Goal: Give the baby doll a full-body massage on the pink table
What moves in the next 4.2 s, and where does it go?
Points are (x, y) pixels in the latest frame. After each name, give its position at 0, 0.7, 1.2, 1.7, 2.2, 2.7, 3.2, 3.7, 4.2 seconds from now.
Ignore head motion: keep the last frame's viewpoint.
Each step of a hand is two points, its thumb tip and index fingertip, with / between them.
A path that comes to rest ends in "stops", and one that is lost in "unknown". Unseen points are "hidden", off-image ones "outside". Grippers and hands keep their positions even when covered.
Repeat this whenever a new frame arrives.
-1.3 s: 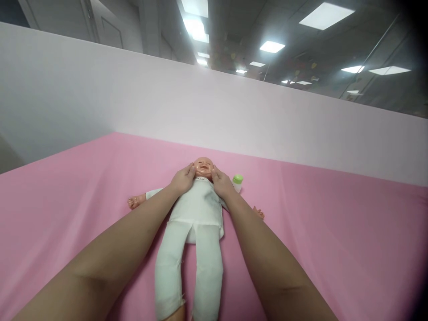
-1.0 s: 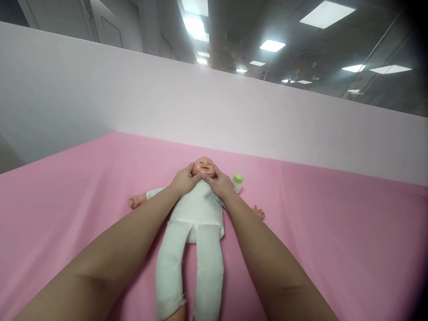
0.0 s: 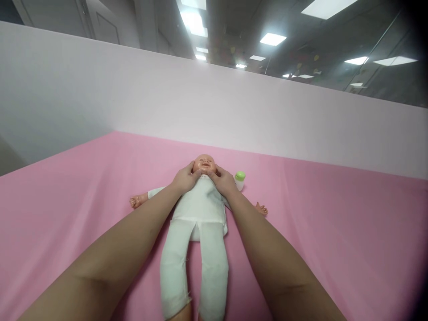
left hand: (202, 169)/(199, 163) (207, 172)/(201, 165) (197, 164)/(199, 163) (206, 172)/(201, 166) (195, 163)/(199, 166) (205, 171)/(201, 165) (198, 164)/(201, 164) (202, 170)/(200, 166) (194, 163)/(197, 172)
right hand: (208, 171)/(209, 165) (204, 172)/(209, 166) (214, 166)/(210, 169) (205, 173)/(211, 170) (215, 165)/(211, 167) (205, 171)/(209, 169) (212, 166)/(210, 167) (207, 171)/(210, 167) (216, 166)/(211, 168)

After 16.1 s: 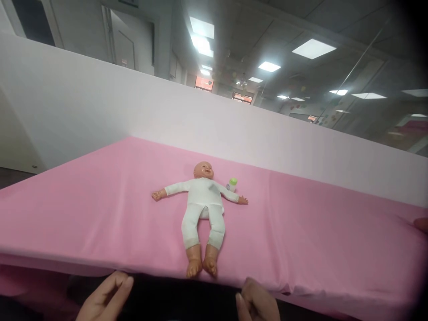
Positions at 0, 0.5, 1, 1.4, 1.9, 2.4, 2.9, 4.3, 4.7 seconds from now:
baby doll in white outfit: (204, 200) (204, 200) (204, 204) stops

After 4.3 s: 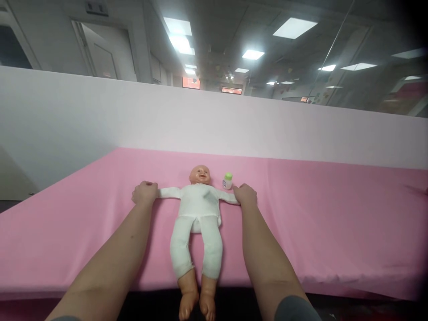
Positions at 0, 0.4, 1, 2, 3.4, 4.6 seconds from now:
left hand: (157, 185)/(153, 184) (148, 181)/(146, 183) (170, 181)/(170, 181) unknown
right hand: (234, 187)/(239, 189) (247, 178)/(243, 183) (245, 184)/(245, 187) (220, 184)/(224, 178) (224, 188)/(227, 179) (229, 188)/(234, 179)

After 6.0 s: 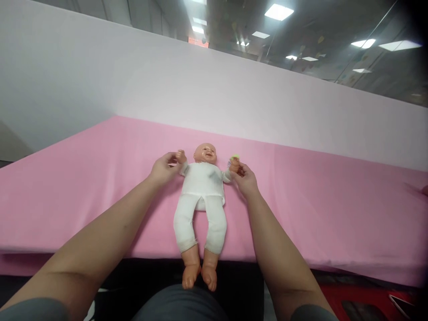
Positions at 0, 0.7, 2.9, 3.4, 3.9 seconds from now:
right hand: (231, 172)/(233, 162) (236, 170)/(238, 164) (218, 180)/(212, 174) (245, 166)/(250, 163) (240, 168)/(249, 160)

